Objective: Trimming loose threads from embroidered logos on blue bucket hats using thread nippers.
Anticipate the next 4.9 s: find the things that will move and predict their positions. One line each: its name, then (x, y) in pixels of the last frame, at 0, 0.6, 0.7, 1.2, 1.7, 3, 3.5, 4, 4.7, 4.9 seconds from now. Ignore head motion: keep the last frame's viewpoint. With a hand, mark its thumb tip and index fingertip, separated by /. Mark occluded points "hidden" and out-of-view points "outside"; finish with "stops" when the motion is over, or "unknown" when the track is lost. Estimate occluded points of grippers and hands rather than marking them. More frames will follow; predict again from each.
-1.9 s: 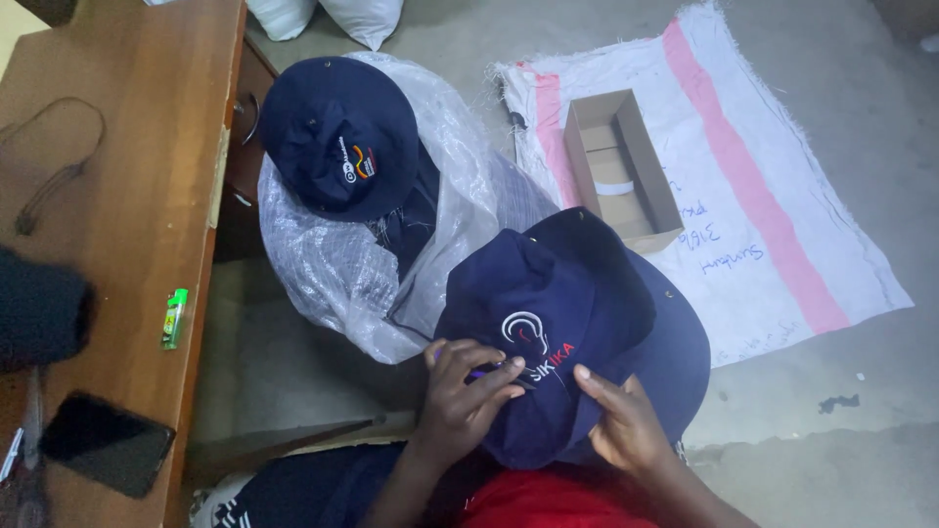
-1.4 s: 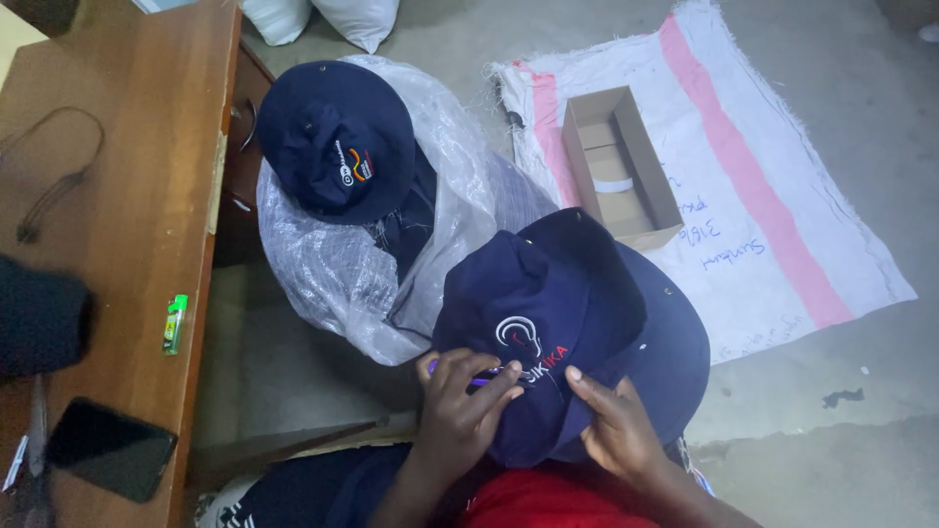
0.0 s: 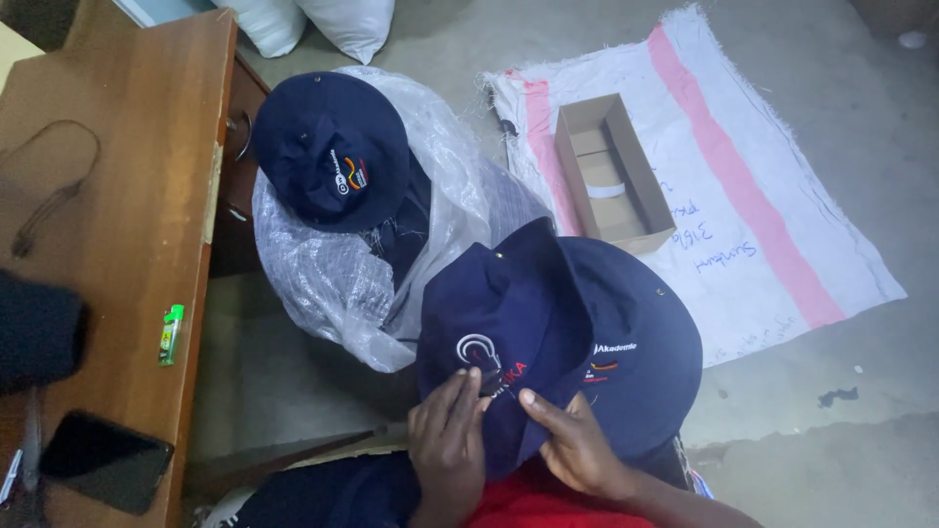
navy bucket hat with SIKIKA logo: (506, 345) (502, 352) (508, 351) (509, 358) (507, 361) (509, 368) (505, 361) (502, 366) stops
purple thread nippers: (489, 384) (487, 385) hidden hidden hidden (447, 379) (440, 393) (438, 377) (443, 371) (455, 373)
left hand: (486, 400)/(476, 374) (502, 405)/(500, 387) (496, 403)/(491, 384) (495, 401)/(488, 385) (496, 410)/(485, 383) (464, 399)/(485, 372) (464, 406)/(480, 377) (445, 388)/(476, 370) (463, 384)/(480, 379) (461, 380)/(481, 376)
right hand: (519, 395)/(504, 363) (552, 376)/(528, 363) (564, 376)/(536, 364) (571, 380)/(527, 374) (562, 389)/(526, 377) (548, 391)/(532, 354) (542, 401)/(524, 362) (541, 394)/(523, 358) stops

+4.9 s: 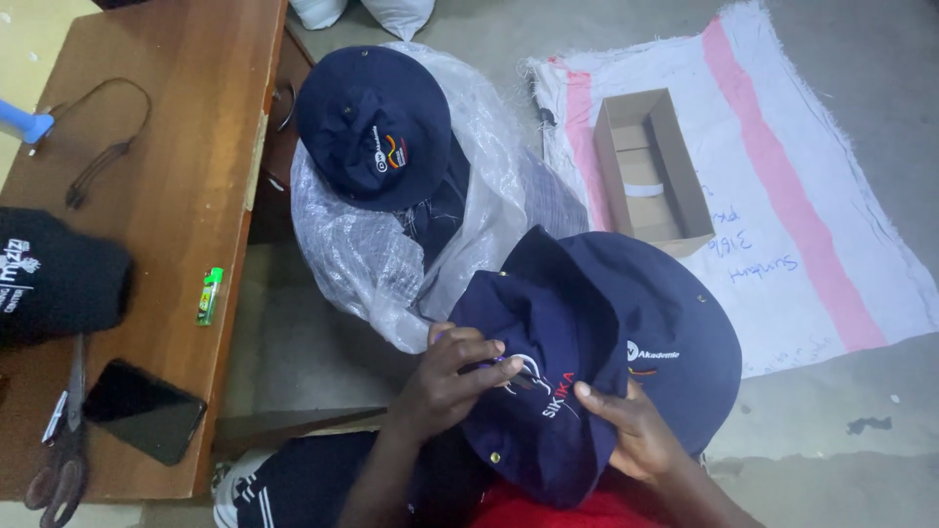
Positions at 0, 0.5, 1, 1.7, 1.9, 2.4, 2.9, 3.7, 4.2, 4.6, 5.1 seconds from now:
navy bucket hat with SIKIKA logo: (537, 365) (536, 371) (534, 371) (531, 373) (532, 373) (532, 374) (533, 373) (519, 345) (425, 375) (430, 423) (460, 385)
purple thread nippers: (490, 362) (490, 363) (484, 367) (479, 362) (483, 362) (483, 362) (490, 368) hidden hidden (339, 398) (388, 308)
left hand: (496, 370)/(518, 368) (505, 380)/(517, 364) (487, 373)/(518, 368) (486, 372)/(513, 368) (494, 374)/(518, 370) (503, 375)/(522, 372) (504, 376)/(530, 376) (567, 503)/(553, 393) (308, 386)/(313, 381) (376, 392)/(391, 376) (397, 307)/(398, 304)
right hand: (576, 391)/(554, 351) (575, 389)/(552, 360) (576, 388)/(550, 364) (575, 386)/(550, 362) (575, 387)/(550, 362) (568, 395)/(550, 357) (554, 395)/(552, 346) (596, 362)/(549, 395) (518, 399)/(567, 259) (463, 386)/(446, 367) (505, 379)/(496, 338)

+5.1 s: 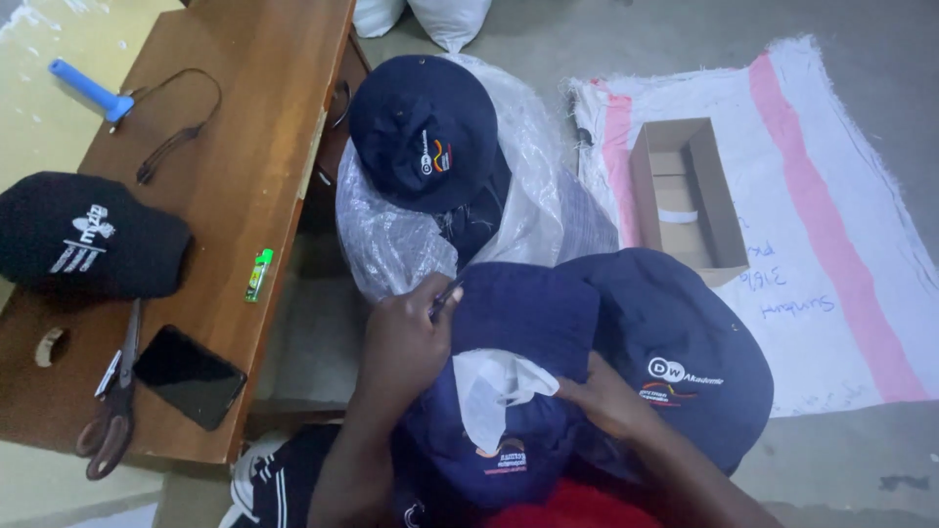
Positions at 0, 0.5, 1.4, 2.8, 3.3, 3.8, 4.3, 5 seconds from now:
navy bucket hat with SIKIKA logo: (502, 381) (512, 379) (519, 354) (543, 367) (551, 378) (563, 383) (567, 360) (548, 386)
purple thread nippers: (443, 299) (484, 293) (562, 464) (477, 402) (456, 393) (511, 391) (420, 491) (448, 364)
white embroidery backing piece: (496, 390) (496, 383) (522, 366) (542, 400) (521, 416) (542, 430) (478, 510) (472, 379)
white embroidery backing piece: hidden hidden hidden hidden hidden hidden (571, 362) (529, 398)
left hand: (453, 299)/(453, 297) (480, 295)/(493, 274) (547, 429)/(578, 406) (510, 387)/(505, 362) (513, 382)/(485, 340) (531, 390)/(536, 384) (457, 479)/(482, 499) (491, 368)/(484, 363)
right hand: (544, 381)/(535, 342) (574, 383)/(535, 356) (591, 365)/(555, 363) (576, 426)/(547, 412) (559, 438)/(551, 397) (589, 402)/(617, 358) (638, 316)/(635, 311) (608, 413)/(635, 379)

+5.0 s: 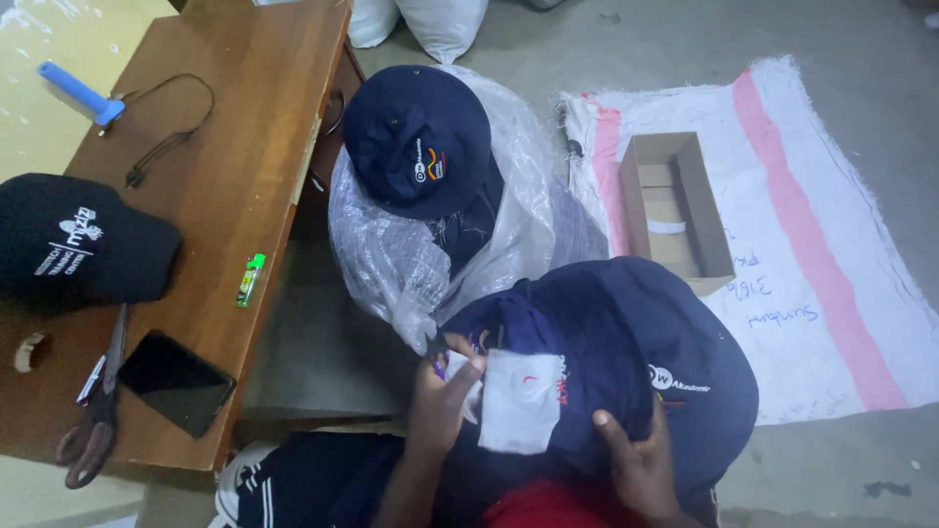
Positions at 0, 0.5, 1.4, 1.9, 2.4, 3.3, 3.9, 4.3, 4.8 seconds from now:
navy bucket hat with SIKIKA logo: (540, 389) (534, 376) (528, 399) (620, 351) (608, 355) (582, 364) (566, 367) (559, 354) (582, 349)
purple thread nippers: (440, 367) (470, 421) (434, 386) (524, 375) (526, 379) (531, 384) (524, 393) (523, 408) (485, 383)
white embroidery backing piece: (521, 400) (517, 401) (488, 375) (543, 415) (584, 376) (560, 425) (565, 422) (562, 423) (555, 404)
left hand: (483, 370)/(476, 366) (511, 419)/(492, 419) (465, 365)/(467, 369) (553, 383)/(547, 379) (539, 396)/(541, 384) (560, 385)/(552, 380) (560, 375)/(548, 388) (554, 388)/(553, 391) (523, 370)/(534, 358)
right hand: (599, 416)/(625, 382) (594, 413)/(645, 372) (481, 393)/(490, 352) (555, 388)/(573, 398) (622, 324)/(613, 336) (558, 376)/(569, 383) (573, 365)/(567, 365) (569, 370)/(566, 371) (598, 410)/(596, 377)

